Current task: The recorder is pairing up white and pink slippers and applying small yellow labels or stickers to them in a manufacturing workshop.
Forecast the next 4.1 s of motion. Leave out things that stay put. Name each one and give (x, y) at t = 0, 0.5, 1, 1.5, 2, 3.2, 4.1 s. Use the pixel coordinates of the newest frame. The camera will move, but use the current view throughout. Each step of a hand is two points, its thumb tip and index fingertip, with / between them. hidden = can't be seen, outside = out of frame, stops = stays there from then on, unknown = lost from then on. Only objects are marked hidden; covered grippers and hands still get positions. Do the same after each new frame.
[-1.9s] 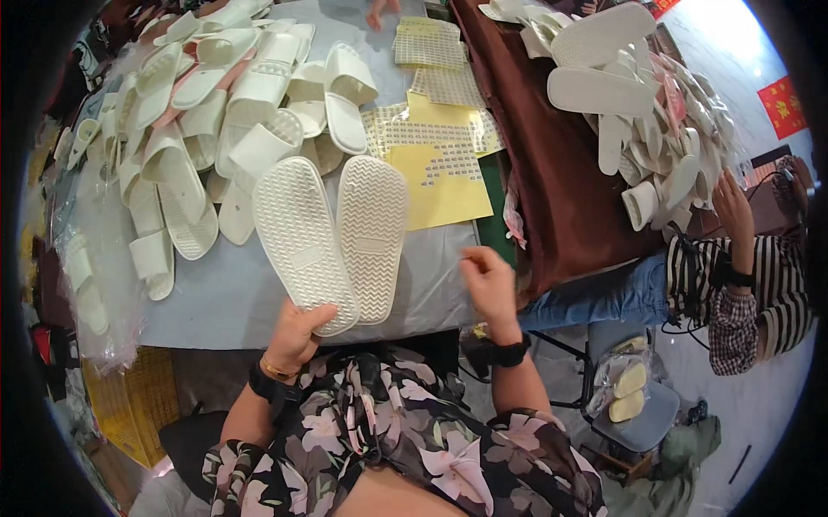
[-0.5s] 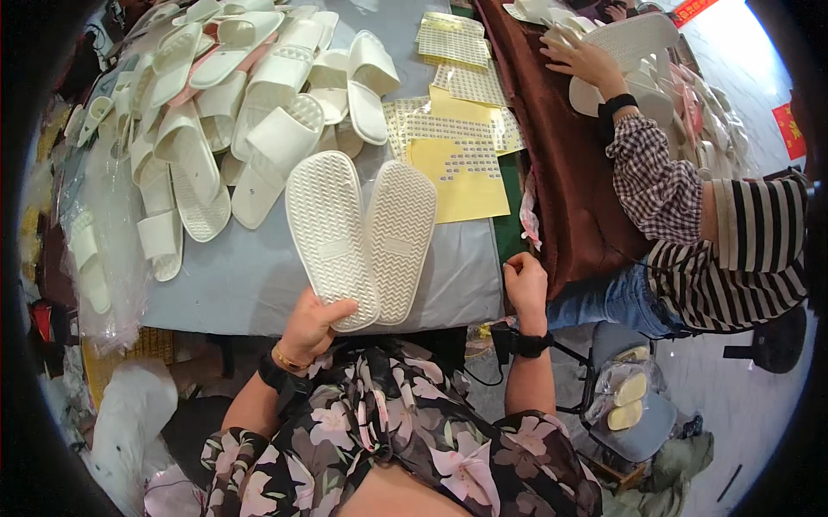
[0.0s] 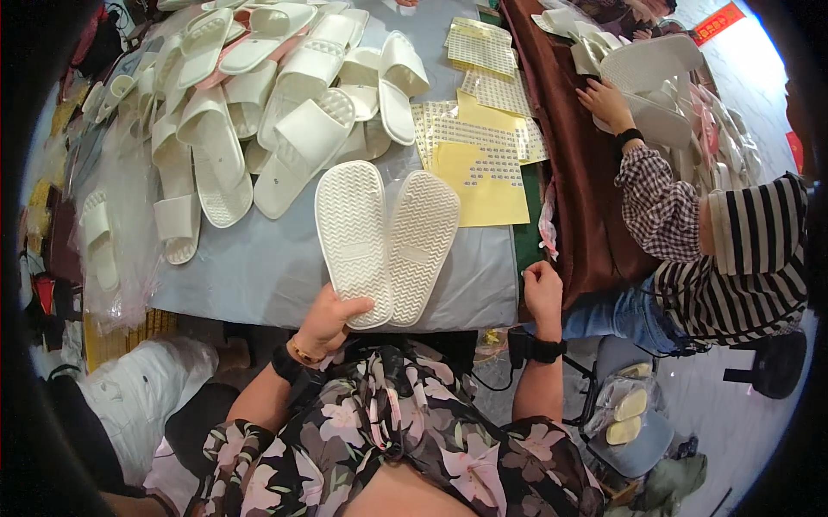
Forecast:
white slipper: (353, 242) (359, 241) (361, 240) (364, 240) (363, 240) (347, 201) (486, 217)
white slipper: (422, 246) (427, 245) (425, 244) (424, 244) (424, 243) (420, 207) (410, 188)
left hand: (370, 303)/(374, 271) (378, 301)/(382, 269) (379, 301)/(384, 270) (382, 303)/(386, 269) (382, 303)/(385, 269) (370, 281)/(373, 255) (395, 285)/(417, 264)
right hand: (528, 271)/(530, 272) (527, 260)/(528, 260) (433, 249)/(435, 248) (430, 248)/(435, 242) unknown

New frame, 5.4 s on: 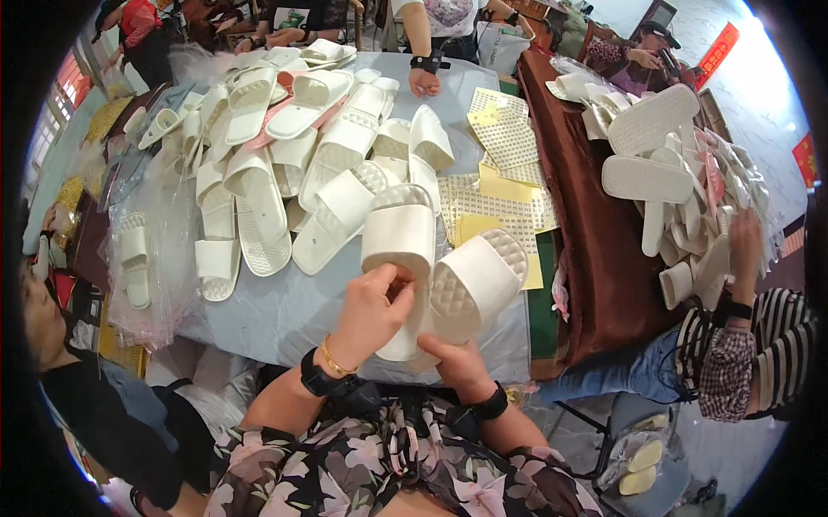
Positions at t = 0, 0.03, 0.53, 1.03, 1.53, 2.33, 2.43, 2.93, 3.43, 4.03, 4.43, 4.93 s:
white slipper: (471, 287) (471, 287) (470, 282) (459, 282) (438, 277) (424, 291) stops
white slipper: (397, 262) (397, 263) (395, 269) (387, 266) (369, 263) (366, 302) stops
left hand: (411, 285)/(406, 279) (410, 287)/(404, 279) (396, 322)/(400, 298) (385, 322)/(390, 297) (404, 329)/(399, 298) (402, 344)/(393, 338) (416, 336)/(414, 329) (424, 332)/(423, 327) (425, 331)/(423, 327) (412, 335)/(411, 331) (413, 329)/(410, 327) (399, 325)/(399, 325)
right hand: (421, 338)/(424, 306) (422, 338)/(424, 305) (429, 331)/(427, 302) (438, 330)/(439, 291) (419, 323)/(425, 291) (433, 326)/(443, 292) (433, 326)/(443, 292) (435, 328)/(444, 292) (435, 329)/(444, 293) (440, 326)/(454, 292) (422, 334)/(428, 327) (488, 316)/(487, 316)

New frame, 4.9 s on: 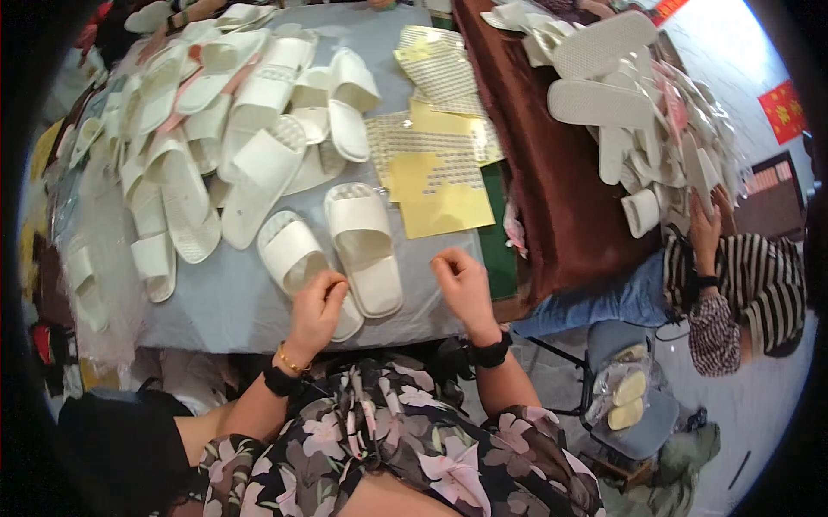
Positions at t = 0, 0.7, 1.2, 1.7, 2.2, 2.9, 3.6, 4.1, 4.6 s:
yellow sticker sheet: (439, 184) (439, 184) (439, 184) (439, 184) (439, 184) (439, 184) (439, 184) (430, 174) (441, 134)
left hand: (342, 286)/(343, 286) (351, 292)/(349, 287) (359, 299)/(359, 288) (364, 306)/(368, 285) stops
right hand: (438, 262)/(438, 262) (510, 267)/(520, 268) (506, 268)/(515, 270) (446, 205)/(449, 200) (427, 210)/(435, 184) (413, 200)/(424, 168) (462, 181)/(465, 165) (483, 199)/(490, 194) (482, 157)/(485, 155)

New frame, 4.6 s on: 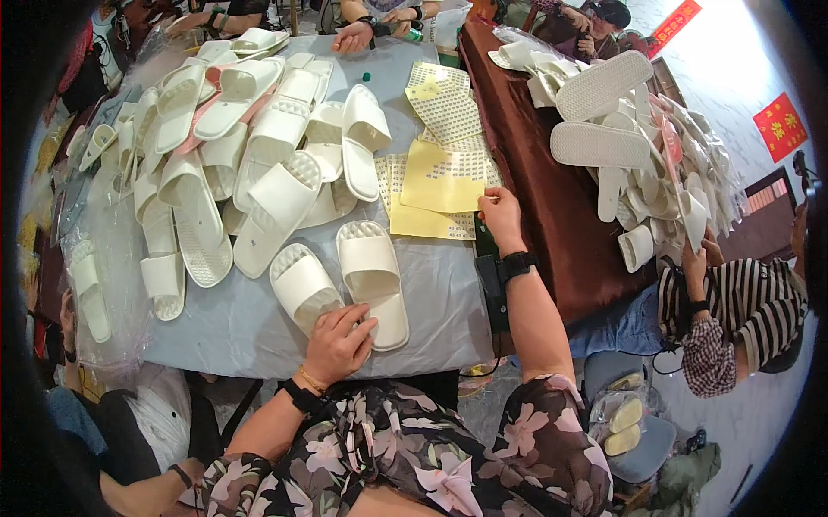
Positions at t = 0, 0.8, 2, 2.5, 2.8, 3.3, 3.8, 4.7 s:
yellow sticker sheet: (445, 178) (429, 179) (433, 192) (433, 183) (433, 182) (429, 186) (439, 187) (438, 187)
right hand: (481, 197)/(484, 195) (452, 224)/(454, 213) (429, 193)/(430, 191) (438, 192)/(438, 186) (439, 192)/(439, 186) (430, 193)/(433, 189) stops

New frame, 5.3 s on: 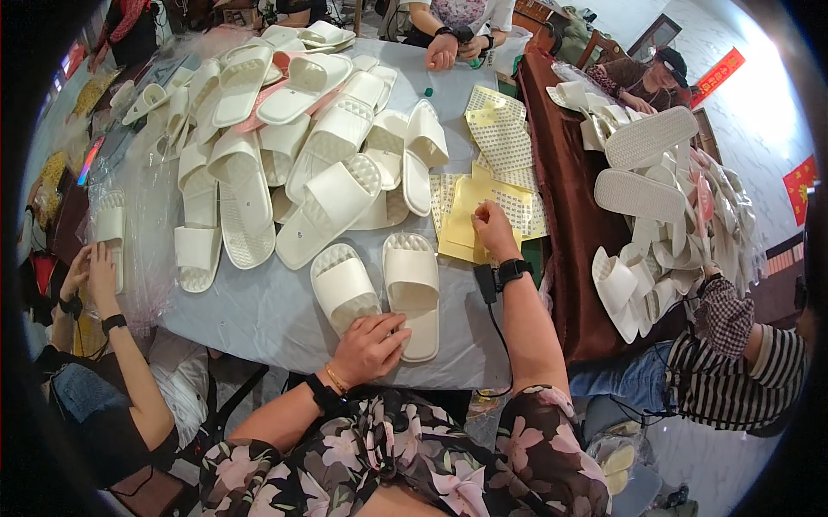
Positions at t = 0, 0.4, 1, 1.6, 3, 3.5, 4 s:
white slipper: (411, 293) (411, 293) (411, 293) (411, 293) (410, 297) (406, 301) (313, 248)
white slipper: (349, 299) (349, 299) (349, 299) (349, 299) (351, 301) (351, 293) (371, 284)
small size sticker: hidden (466, 242) (419, 327) (420, 325) (407, 326) hidden hidden
left hand: (398, 348)/(407, 331) (400, 346)/(407, 330) (401, 346)/(408, 330) (403, 345)/(412, 329) (395, 331)/(386, 301) (405, 326)/(384, 279) (103, 294)/(112, 281)
right hand: (475, 219)/(478, 214) (468, 246)/(470, 242) (426, 334)/(423, 327) (427, 333)/(421, 318) (443, 329)/(434, 317) stops

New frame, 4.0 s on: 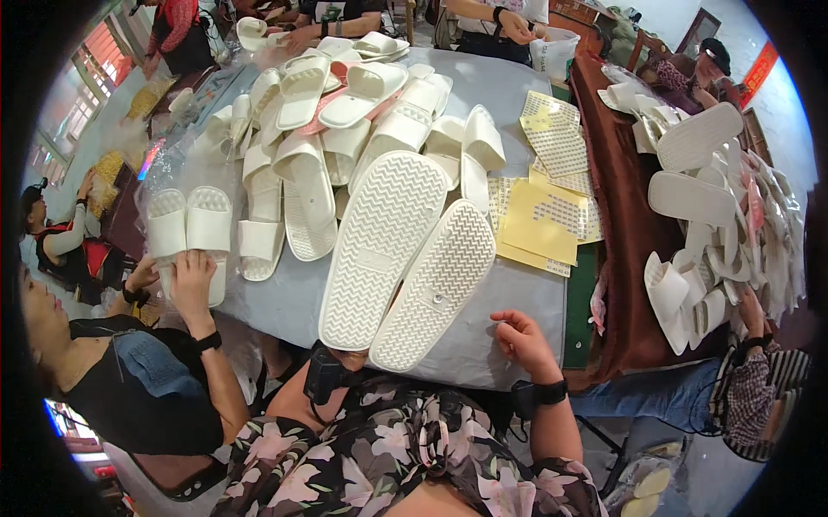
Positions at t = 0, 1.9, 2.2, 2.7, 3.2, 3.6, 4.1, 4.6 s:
white slipper: (382, 246) hidden (373, 254) (382, 286) (378, 268) (382, 275) (424, 288) (421, 260)
white slipper: (435, 284) hidden (437, 288) (432, 316) (440, 305) (433, 316) (473, 334) (468, 312)
right hand: (497, 327)/(490, 319) (458, 307)/(468, 285) (460, 318)/(461, 303) (451, 359)/(452, 358) (459, 360)/(464, 357) (470, 347)/(474, 345) (501, 341)/(523, 310) (474, 324)/(492, 294)

